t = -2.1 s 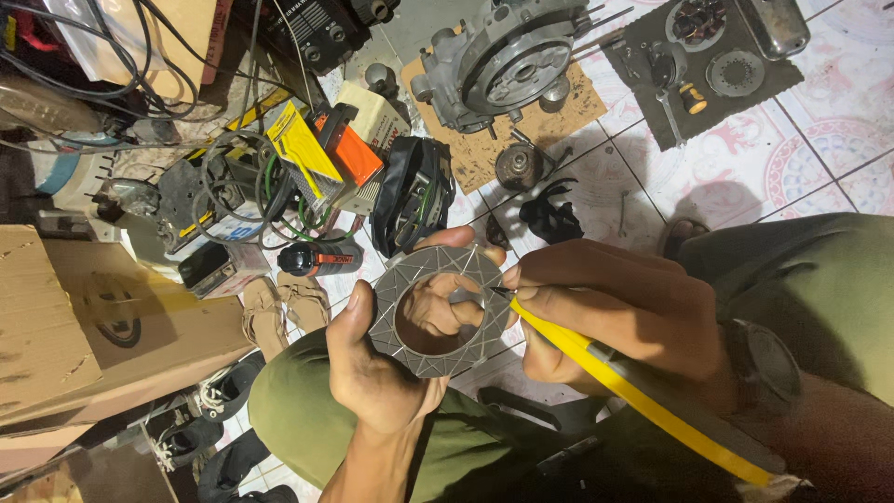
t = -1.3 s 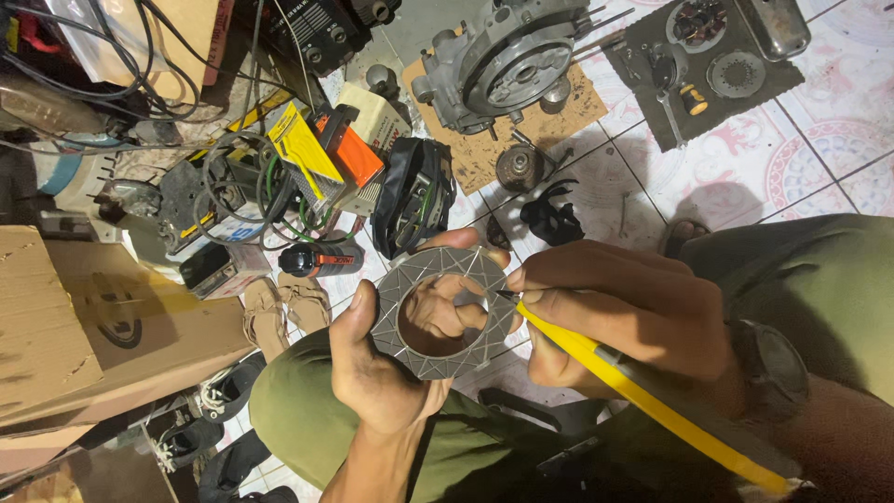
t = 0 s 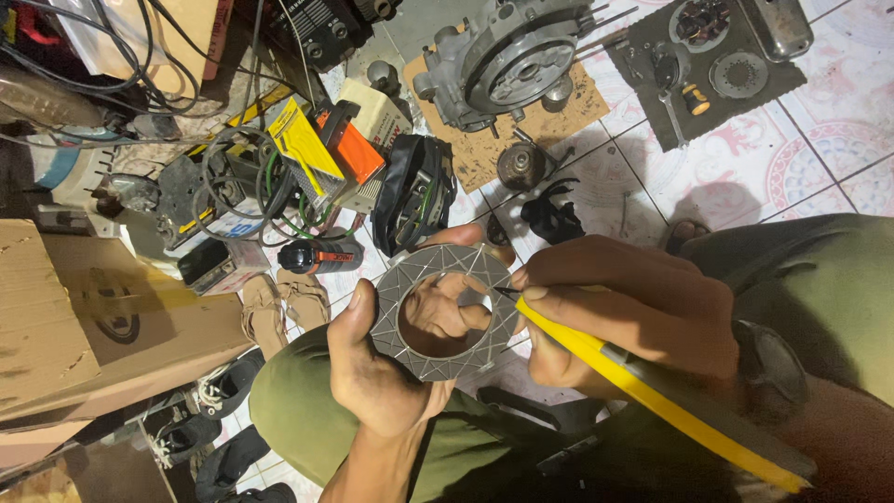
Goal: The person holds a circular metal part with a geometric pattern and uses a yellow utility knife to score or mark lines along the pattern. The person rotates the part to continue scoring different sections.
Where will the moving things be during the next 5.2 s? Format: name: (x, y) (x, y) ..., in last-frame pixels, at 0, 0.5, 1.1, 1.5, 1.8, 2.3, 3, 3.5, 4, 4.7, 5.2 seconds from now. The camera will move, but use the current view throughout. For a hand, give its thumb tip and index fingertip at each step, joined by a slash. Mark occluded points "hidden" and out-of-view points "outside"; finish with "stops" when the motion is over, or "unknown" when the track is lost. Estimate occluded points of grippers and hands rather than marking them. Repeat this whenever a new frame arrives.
yellow utility knife: (657, 400) (665, 397) (668, 398) (673, 395) (673, 401) (663, 402) (669, 407) (671, 410) stops
right hand: (526, 330)/(529, 297) (537, 349)/(534, 298) (535, 317)/(542, 298) (529, 320)/(538, 298) (536, 326)/(542, 298) (532, 319)/(532, 296) (538, 357)/(545, 308) (541, 347)/(539, 297) (552, 364)/(546, 311) (548, 371)/(546, 314) (549, 340)/(545, 301)

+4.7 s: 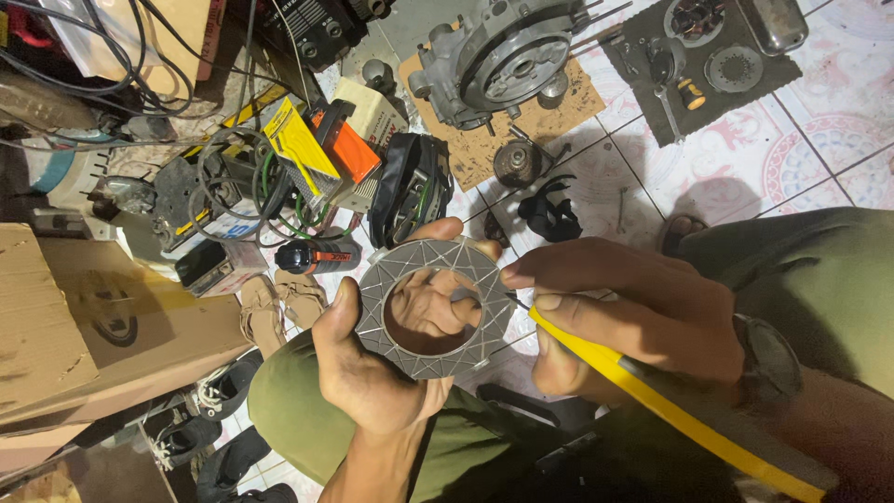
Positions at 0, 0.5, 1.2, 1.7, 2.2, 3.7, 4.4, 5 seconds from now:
grey grooved metal ring plate: (433, 307) (440, 310) (436, 313) (439, 312) (440, 312) (442, 311) (421, 297) (433, 285)
yellow utility knife: (668, 408) (666, 403) (677, 407) (690, 408) (694, 409) (694, 385) (630, 452) (769, 322)
left hand: (345, 293)/(454, 236) (354, 297)/(464, 236) (349, 305)/(458, 242) (347, 303)/(460, 236) (352, 303)/(461, 238) (355, 312)/(462, 236) (331, 299)/(432, 224) (338, 277)/(453, 209)
right hand: (540, 368)/(537, 310) (540, 336)/(535, 297) (540, 356)/(539, 308) (551, 345)/(558, 317) (541, 340)/(558, 318) (542, 333)/(558, 307) (529, 304)/(496, 292) (609, 273)/(639, 241)

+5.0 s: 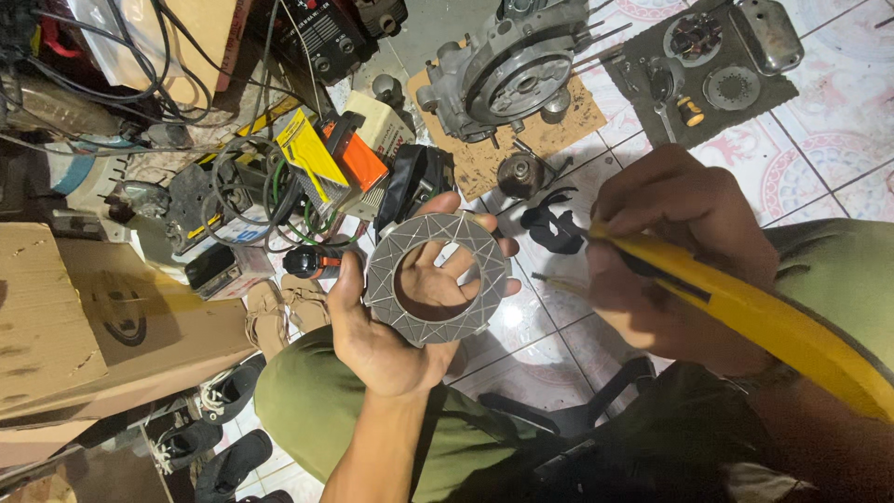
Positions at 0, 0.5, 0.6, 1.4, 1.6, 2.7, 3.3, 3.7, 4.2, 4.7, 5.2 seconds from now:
grey grooved metal ring plate: (436, 278) (442, 268) (441, 265) (450, 249) (455, 247) (439, 267) (431, 274) stops
yellow utility knife: (740, 307) (715, 296) (709, 291) (707, 275) (710, 272) (670, 305) (625, 333) (620, 335) (613, 337) stops
left hand: (349, 267)/(456, 208) (364, 268)/(455, 193) (360, 269)/(445, 188) (365, 256)/(426, 184) (371, 253)/(427, 180) (345, 261)/(433, 201) (348, 279)/(426, 199) (350, 284)/(425, 202) (351, 284)/(429, 204) (353, 284)/(429, 205) (358, 282)/(432, 207)
right hand: (598, 266)/(624, 234) (554, 271)/(581, 240) (558, 281)/(580, 246) (573, 273)/(576, 237) (555, 256)/(574, 229) (534, 280)/(537, 251) (508, 279)/(519, 258) (508, 291)/(522, 260) (506, 295)/(516, 265) (505, 288)/(516, 265) (505, 276)/(509, 261)

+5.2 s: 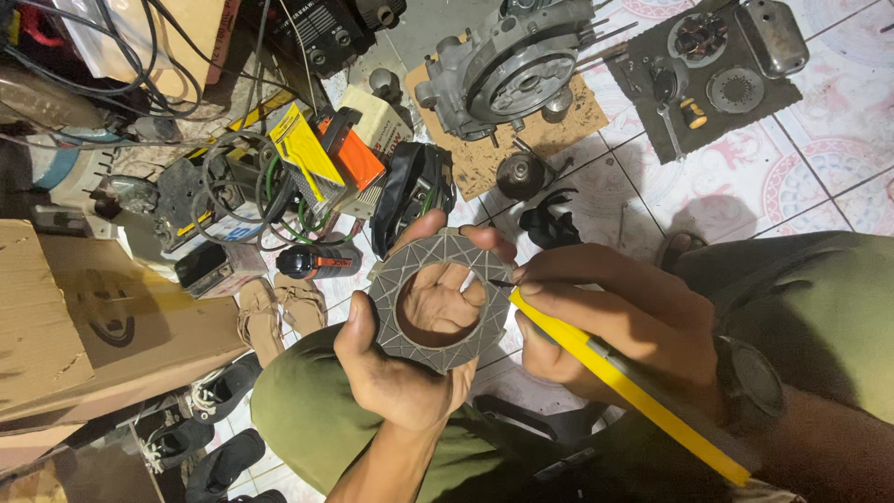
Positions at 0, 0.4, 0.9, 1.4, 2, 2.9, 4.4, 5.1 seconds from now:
yellow utility knife: (629, 384) (627, 396) (627, 402) (628, 406) (634, 411) (635, 416) (642, 418) (648, 431)
right hand: (516, 305)/(522, 293) (516, 313)/(521, 301) (535, 318)/(531, 308) (531, 320)/(529, 307) (536, 327)/(526, 305) (531, 334)/(527, 303) (537, 323)/(533, 313) (537, 339)/(538, 315)

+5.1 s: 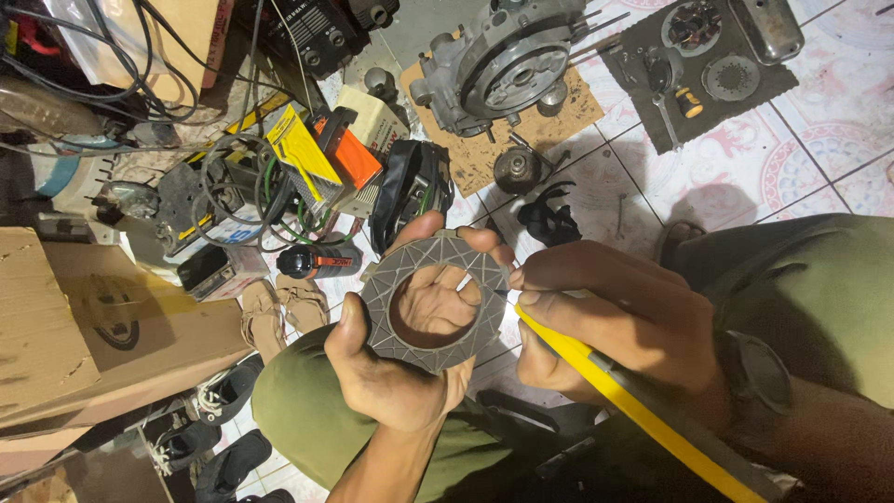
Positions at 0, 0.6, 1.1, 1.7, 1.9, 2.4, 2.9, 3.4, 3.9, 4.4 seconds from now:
yellow utility knife: (636, 407) (664, 395) (651, 382) (636, 377) (633, 383) (626, 396) (632, 403) (637, 414) (674, 400) (654, 390)
right hand: (526, 322)/(525, 297) (528, 293)/(534, 305) (527, 304)/(528, 297) (519, 315)/(517, 291) (520, 323)/(519, 289) (522, 312)/(512, 290) (528, 321)/(518, 293) (521, 334)/(520, 294) stops

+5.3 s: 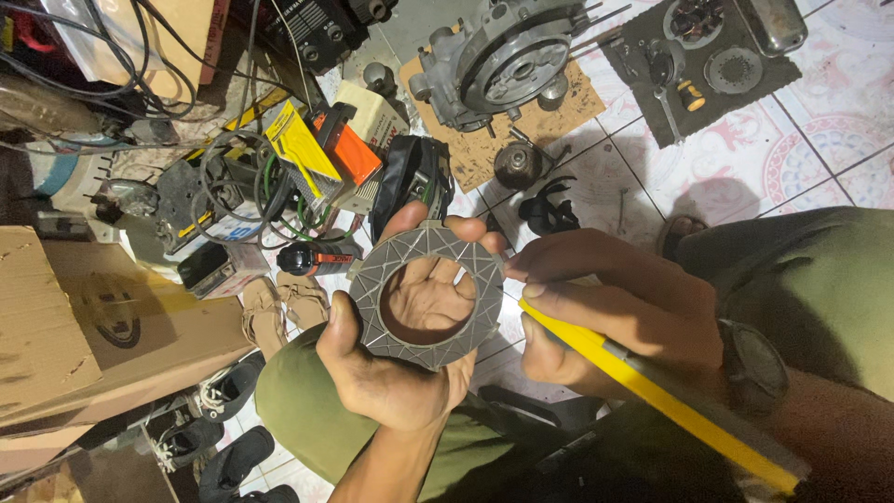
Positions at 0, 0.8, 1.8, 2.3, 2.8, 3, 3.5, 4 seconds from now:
grey grooved metal ring plate: (426, 298) (423, 298) (424, 295) (426, 300) (440, 283) (444, 278) (448, 270) (444, 267)
yellow utility knife: (657, 394) (664, 396) (656, 393) (699, 395) (739, 347) (766, 336) (768, 336) (744, 326)
left hand: (340, 310)/(419, 217) (336, 313)/(416, 219) (337, 313)/(410, 215) (332, 312)/(418, 214) (335, 293)/(447, 201) (359, 291)/(451, 189) (350, 269)/(455, 183) (342, 274)/(455, 185)
right hand: (531, 312)/(527, 294) (529, 325)/(530, 301) (523, 330)/(533, 301) (547, 323)/(561, 310) (572, 314)/(608, 263) (595, 289)/(612, 248) (603, 282)/(629, 251) (579, 299)/(618, 256)

